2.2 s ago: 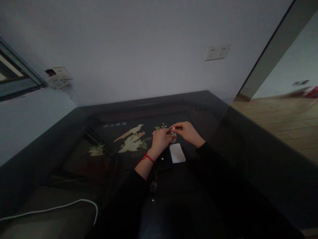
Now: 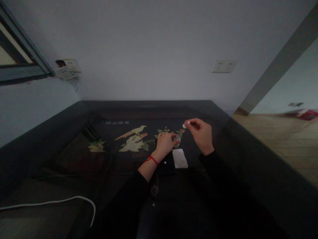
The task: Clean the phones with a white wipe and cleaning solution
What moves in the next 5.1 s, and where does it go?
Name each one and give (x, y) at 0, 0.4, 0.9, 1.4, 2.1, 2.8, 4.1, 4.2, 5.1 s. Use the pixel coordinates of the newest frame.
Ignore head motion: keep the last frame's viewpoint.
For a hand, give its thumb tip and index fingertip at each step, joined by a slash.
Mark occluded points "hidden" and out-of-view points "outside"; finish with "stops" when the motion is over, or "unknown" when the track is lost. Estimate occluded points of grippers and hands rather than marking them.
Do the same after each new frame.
black smartphone: (166, 164) (166, 164) (166, 164) (166, 164) (166, 164) (166, 156) (172, 154) stops
black phone case with charm: (166, 165) (166, 165) (166, 165) (166, 165) (166, 165) (166, 157) (171, 154) stops
white dropper cap: (185, 125) (179, 132) stops
left hand: (179, 140)/(176, 137) (179, 140)/(176, 137) (179, 140)/(177, 133) (169, 140)/(167, 134) (160, 143)/(157, 138) (161, 150)/(159, 148) (152, 151)/(149, 145) (152, 151)/(148, 145) (152, 147)/(151, 147)
right hand: (186, 121)/(185, 123) (178, 130)/(178, 131) (175, 133)/(176, 129) (175, 133)/(176, 129) (183, 135)/(184, 133) (171, 159)/(169, 154) (185, 176)/(179, 162) (185, 176)/(179, 162) (185, 178)/(180, 167)

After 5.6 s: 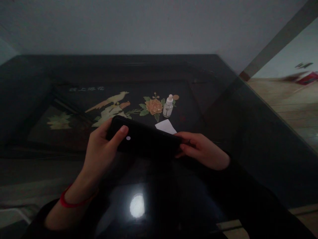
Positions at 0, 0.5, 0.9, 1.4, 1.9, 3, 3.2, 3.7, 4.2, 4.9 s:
black smartphone: (146, 137) (145, 138) (146, 143) (153, 141) (153, 181) (137, 155) (129, 134) (144, 139) (147, 138) (148, 140)
black phone case with charm: (146, 139) (146, 140) (146, 144) (154, 142) (151, 175) (122, 129) (124, 131) (124, 134) (125, 136) (124, 137)
left hand: (128, 126)/(126, 129) (128, 126)/(128, 126) (130, 127)/(128, 131) (131, 128)/(134, 127) (156, 163)/(171, 158) (127, 128)/(140, 127) (124, 126)/(128, 117) (123, 126)/(120, 122) (121, 130)/(116, 129) (119, 130)/(112, 125)
right hand: (178, 150)/(168, 144) (179, 152)/(166, 145) (179, 155)/(166, 149) (182, 138)/(172, 131) (177, 128)/(167, 126) (147, 148)/(152, 124) (152, 131)/(156, 108) (152, 130)/(152, 120) (153, 128)/(155, 123) (155, 130)/(158, 123)

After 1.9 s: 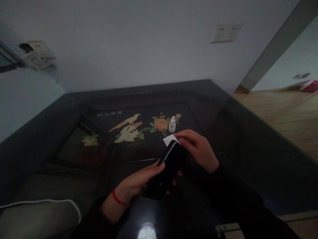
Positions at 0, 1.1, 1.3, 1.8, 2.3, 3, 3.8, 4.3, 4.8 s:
black smartphone: (165, 169) (154, 156) (150, 146) (155, 150) (158, 149) (159, 150) (161, 154) stops
black phone case with charm: (164, 173) (142, 142) (141, 145) (140, 148) (141, 149) (140, 149) (138, 146) stops
white dropper cap: (173, 119) (173, 119) (173, 119) (173, 119) (173, 119) (173, 119) (173, 117) (173, 116) (181, 135)
left hand: (167, 163)/(177, 163) (145, 142)/(153, 140) (141, 141)/(143, 134) (139, 141)/(136, 138) (138, 144)/(133, 144) (137, 144)/(131, 140) (174, 124)/(170, 122) stops
right hand: (179, 140)/(172, 139) (160, 154)/(162, 138) (163, 142)/(164, 127) (161, 143)/(161, 135) (162, 142)/(163, 137) (164, 143)/(166, 138) (171, 116)/(173, 114) (173, 112)/(173, 114) (181, 132)/(181, 134)

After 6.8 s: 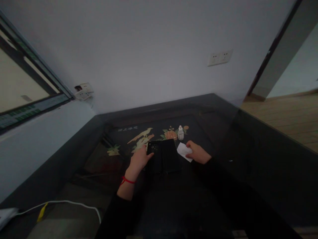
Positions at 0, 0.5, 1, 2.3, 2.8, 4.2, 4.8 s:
black phone case with charm: (155, 157) (153, 150) (172, 164) (172, 167) (171, 166) (175, 170) (175, 170)
white wipe: (185, 152) (190, 141) (171, 152) (172, 158) (170, 158) (174, 152) (174, 150)
left hand: (151, 152)/(147, 148) (148, 143)/(149, 141) (166, 156)/(168, 151) (165, 158)/(170, 156) (165, 159)/(168, 156) (169, 164)/(172, 158) (167, 162)/(172, 158)
right hand: (184, 151)/(185, 147) (190, 144)/(189, 136) (180, 158)/(168, 149) (180, 168)/(170, 156) (177, 168)/(168, 156) (180, 160)/(171, 154) (180, 161)/(172, 152)

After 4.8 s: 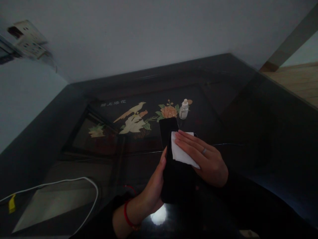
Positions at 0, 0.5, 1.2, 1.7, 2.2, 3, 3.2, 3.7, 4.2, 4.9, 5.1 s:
black phone case with charm: (178, 168) (178, 167) (175, 163) (174, 159) (175, 157) (171, 155) (170, 154) (171, 154) (169, 153) (167, 152) (165, 150)
white wipe: (183, 149) (186, 149) (180, 164) (177, 188) (178, 197) (184, 164) (184, 164) (184, 162) (180, 182) (183, 163) (183, 190)
left hand: (165, 154)/(172, 144) (164, 152)/(173, 144) (161, 146)/(172, 142) (159, 144)/(174, 141) (157, 144)/(173, 141) (157, 142)/(169, 134) (157, 142)/(168, 134) (157, 142)/(167, 134) (155, 141)/(166, 132) (154, 139)/(163, 131) (152, 140)/(160, 130)
right hand: (187, 155)/(174, 142) (188, 154)/(175, 143) (182, 174)/(168, 162) (179, 187)/(168, 182) (178, 192)/(168, 188) (184, 166)/(170, 160) (184, 165)/(171, 159) (184, 179)/(172, 162) (183, 189)/(170, 179) (183, 178)/(172, 163) (184, 184)/(173, 179)

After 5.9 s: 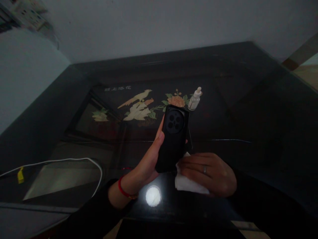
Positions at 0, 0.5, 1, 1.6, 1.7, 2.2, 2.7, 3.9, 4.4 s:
black phone case with charm: (172, 139) (177, 151) (177, 156) (178, 163) (178, 163) (176, 158) (177, 154) (175, 145) (169, 138)
white wipe: (190, 177) (197, 170) (204, 142) (207, 140) (208, 141) (209, 139) (209, 139) (200, 148) (192, 165)
left hand: (164, 129)/(167, 120) (171, 138)/(175, 123) unknown
right hand: (191, 181)/(181, 174) (196, 169)/(188, 162) (199, 147)/(194, 141) (202, 146)/(194, 135) (202, 148)/(195, 136) (206, 141)/(197, 135) (205, 143)/(196, 136) (195, 157)/(187, 149) (193, 169)/(184, 163)

